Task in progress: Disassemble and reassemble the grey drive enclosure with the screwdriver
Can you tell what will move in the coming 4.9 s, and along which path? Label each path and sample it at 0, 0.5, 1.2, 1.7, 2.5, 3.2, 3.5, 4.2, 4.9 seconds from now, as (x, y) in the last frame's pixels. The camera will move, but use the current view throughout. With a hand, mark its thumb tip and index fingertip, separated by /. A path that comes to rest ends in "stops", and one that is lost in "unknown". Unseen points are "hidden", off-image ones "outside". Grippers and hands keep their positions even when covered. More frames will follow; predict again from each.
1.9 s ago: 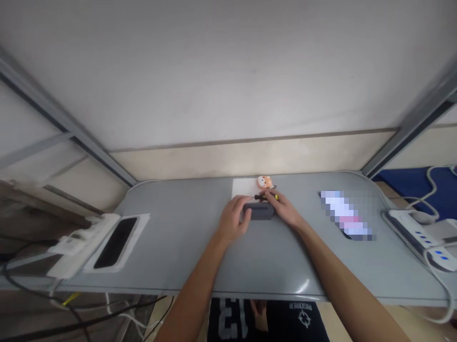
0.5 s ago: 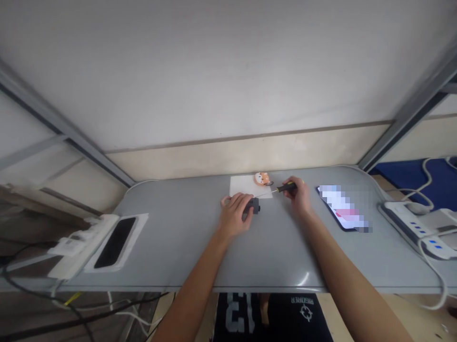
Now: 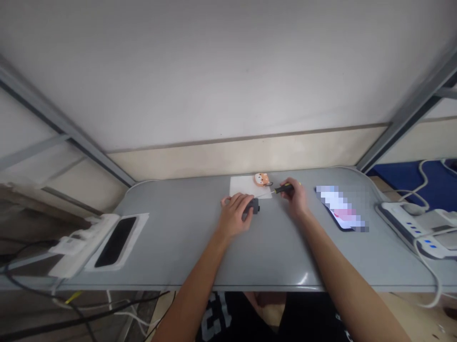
black and yellow screwdriver: (281, 189) (281, 190) (282, 189) (283, 189) (286, 188) (293, 198) (293, 203) (293, 218) (270, 223)
left hand: (250, 207)/(254, 198) (252, 208)/(256, 198) (251, 208)/(254, 198) (252, 207)/(256, 200) (249, 209)/(254, 198) (244, 204)/(246, 199) (243, 203)/(246, 200) (234, 198)/(239, 192) (235, 200)/(242, 196)
right hand: (288, 180)/(283, 185) (287, 180)/(283, 184) (289, 180)/(285, 185) (289, 180)/(286, 185) (295, 178)/(291, 183) (309, 191)/(301, 195) unknown

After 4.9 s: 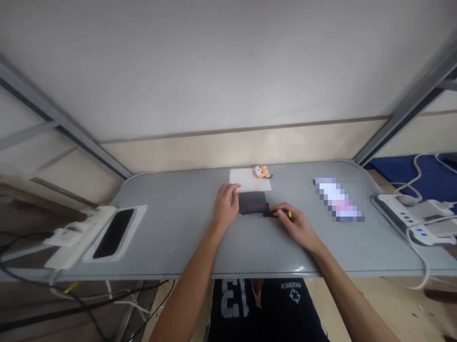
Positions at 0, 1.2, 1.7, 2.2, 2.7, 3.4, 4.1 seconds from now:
black and yellow screwdriver: (270, 214) (270, 213) (270, 212) (270, 213) (269, 216) (267, 221) (262, 233)
left hand: (234, 191)/(241, 188) (236, 192)/(243, 193) (233, 216)/(239, 215) (234, 217)/(241, 216) (232, 217)/(239, 216) (231, 216)/(238, 214) (236, 209)/(248, 197)
right hand: (277, 211)/(271, 212) (278, 209)/(271, 211) (279, 208)/(272, 211) (276, 212)/(269, 211) (277, 213)/(270, 214) (274, 226)/(267, 220) (264, 243)/(259, 234)

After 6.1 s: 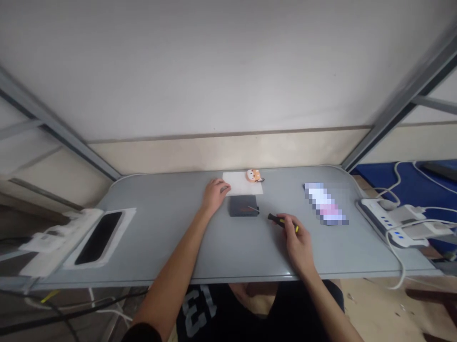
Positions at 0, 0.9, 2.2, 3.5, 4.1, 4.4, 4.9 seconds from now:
black and yellow screwdriver: (276, 219) (270, 194) (259, 207) (264, 202) (259, 204) (274, 189) (281, 188)
grey drive enclosure body: (243, 206) (230, 215) (231, 216) (229, 216) (231, 217) (242, 214) (252, 211)
grey enclosure cover with red lettering: (243, 204) (230, 214) (231, 215) (229, 214) (231, 216) (244, 213) (253, 213)
left hand: (230, 187)/(231, 187) (234, 200)/(239, 196) (239, 201)/(245, 202) (227, 188)/(228, 188) (242, 208)/(244, 210) (239, 198)/(243, 201) (248, 202)/(252, 201)
right hand: (286, 218)/(277, 217) (276, 178)/(273, 188) (259, 190)/(261, 201) (267, 188)/(266, 197) (262, 192)/(261, 199) (282, 177)/(280, 186) (294, 166)/(285, 179)

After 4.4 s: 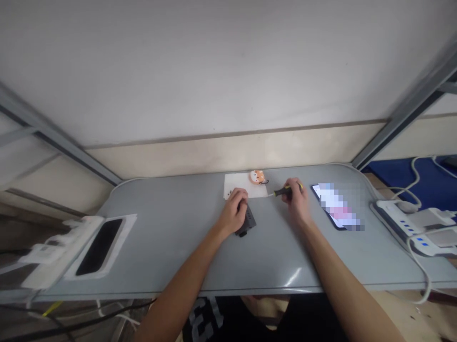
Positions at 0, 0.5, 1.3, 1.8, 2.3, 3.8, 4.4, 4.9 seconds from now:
black and yellow screwdriver: (280, 192) (288, 193) (286, 194) (276, 187) (263, 180) (274, 184) stops
grey drive enclosure body: (246, 219) (256, 216) (257, 216) (257, 217) (254, 212) stops
grey enclosure cover with red lettering: (248, 219) (258, 218) hidden hidden hidden hidden hidden hidden
left hand: (243, 202)/(247, 206) (252, 207)/(256, 206) (269, 220)/(261, 212) (269, 220)/(260, 212) (265, 217)/(255, 207) stops
right hand: (289, 179)/(286, 189) (302, 169)/(292, 183) (297, 176)/(290, 188) (286, 175)/(286, 161) (277, 163)/(268, 166) (294, 156)/(284, 168) (296, 156)/(284, 165) (295, 159)/(288, 169)

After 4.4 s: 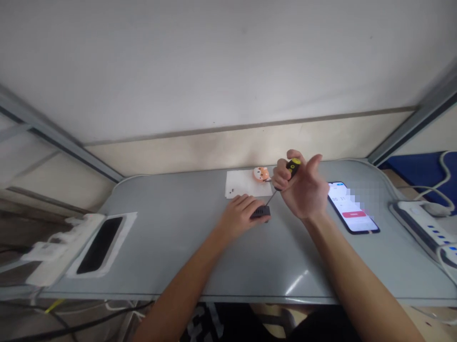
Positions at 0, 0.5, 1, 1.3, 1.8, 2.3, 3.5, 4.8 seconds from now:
right hand: (307, 152)/(292, 162) (307, 155)/(297, 167) (307, 152)/(295, 162) (300, 158)/(291, 165) (302, 156)/(296, 165) (305, 154)/(300, 166) (306, 152)/(300, 160) (307, 151)/(301, 159)

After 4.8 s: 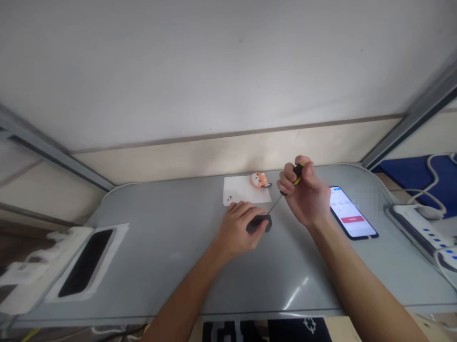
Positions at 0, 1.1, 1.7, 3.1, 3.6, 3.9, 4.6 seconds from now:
black and yellow screwdriver: (287, 189) (285, 188) (286, 189) (292, 196) (285, 211) (287, 226) (264, 212)
grey enclosure cover with red lettering: hidden hidden hidden (256, 220) (264, 224) (262, 224) (266, 223)
left hand: (266, 221)/(265, 216) (266, 222)/(266, 217) (263, 217)/(264, 216) (252, 217)/(254, 208) (255, 215)/(260, 211) (258, 223)/(260, 213) (248, 217)/(257, 207)
right hand: (308, 159)/(302, 166) (305, 159)/(298, 168) (307, 161)/(302, 167) (281, 174)/(287, 182) (272, 202)/(277, 208) (272, 202)/(278, 210) (267, 187)/(269, 194)

